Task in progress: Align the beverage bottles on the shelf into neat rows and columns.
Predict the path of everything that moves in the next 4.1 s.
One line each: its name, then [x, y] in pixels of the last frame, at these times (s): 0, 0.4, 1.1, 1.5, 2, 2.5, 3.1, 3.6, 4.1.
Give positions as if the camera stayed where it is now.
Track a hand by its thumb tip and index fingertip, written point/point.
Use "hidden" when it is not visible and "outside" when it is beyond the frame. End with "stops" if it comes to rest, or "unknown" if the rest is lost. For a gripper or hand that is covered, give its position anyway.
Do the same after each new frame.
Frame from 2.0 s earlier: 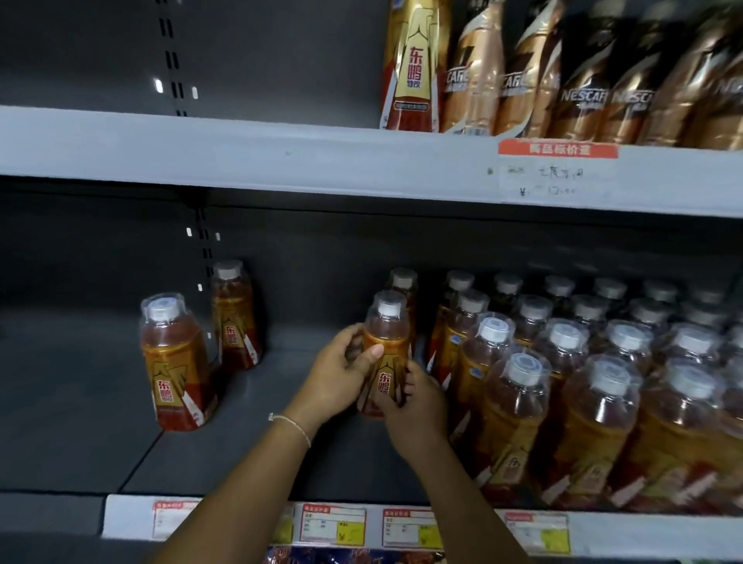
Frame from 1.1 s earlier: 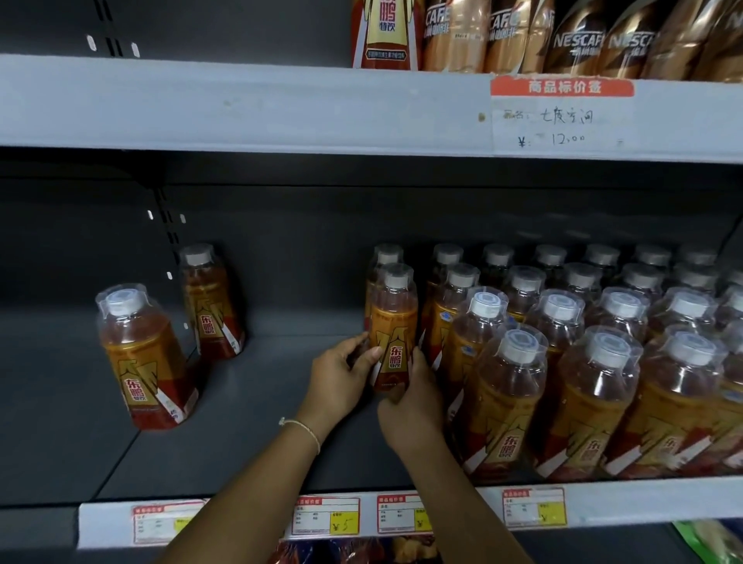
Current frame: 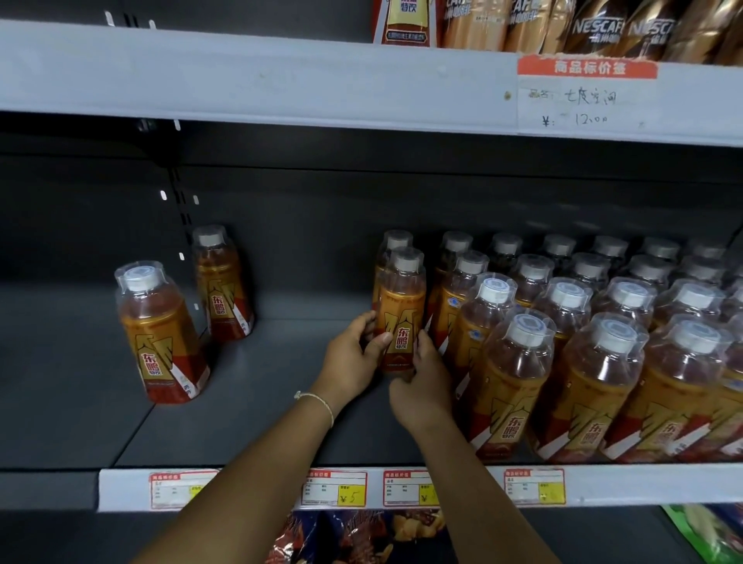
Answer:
amber energy drink bottle: [401, 312] [399, 310] [399, 290] stops
amber energy drink bottle: [161, 334] [161, 334] [161, 334] [161, 334] [179, 341] [303, 345] [404, 349] [411, 344] [414, 343]
left hand: [387, 336]/[377, 312] [386, 335]/[375, 312] [309, 316]/[317, 296] [92, 340]/[94, 313] [141, 361]/[165, 350] [275, 343]/[291, 340] [378, 369]/[383, 355] [385, 370]/[387, 353] [387, 373]/[387, 349]
right hand: [396, 384]/[412, 326] [396, 384]/[414, 327] [391, 357]/[389, 318] [244, 363]/[243, 328] [204, 381]/[211, 330] [322, 392]/[322, 334] [404, 423]/[430, 348] [411, 422]/[434, 360] [408, 429]/[437, 361]

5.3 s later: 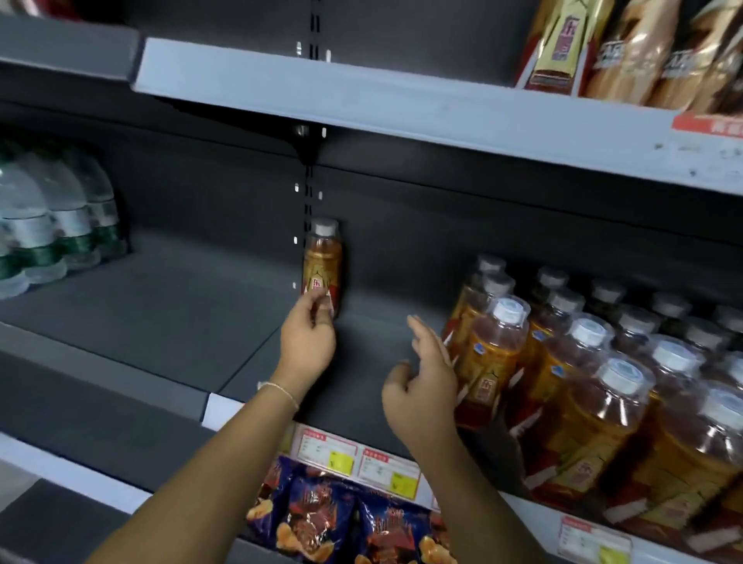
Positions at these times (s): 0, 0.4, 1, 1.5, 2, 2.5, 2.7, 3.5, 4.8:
amber energy drink bottle: [322, 267] [322, 269] [323, 284] [364, 335] [447, 384] [481, 402] [478, 398] [487, 401] [489, 397]
left hand: [325, 306]/[328, 295] [299, 278]/[299, 267] [311, 276]/[316, 277] [362, 341]/[363, 315] [457, 420]/[448, 367] [482, 450]/[467, 393] [464, 451]/[458, 398] [478, 457]/[468, 398] [486, 460]/[470, 411]
right hand: [405, 368]/[410, 319] [333, 315]/[344, 282] [331, 327]/[338, 297] [379, 383]/[379, 338] [471, 459]/[475, 394] [504, 495]/[511, 431] [503, 508]/[504, 438] [506, 520]/[512, 439] [529, 473]/[569, 466]

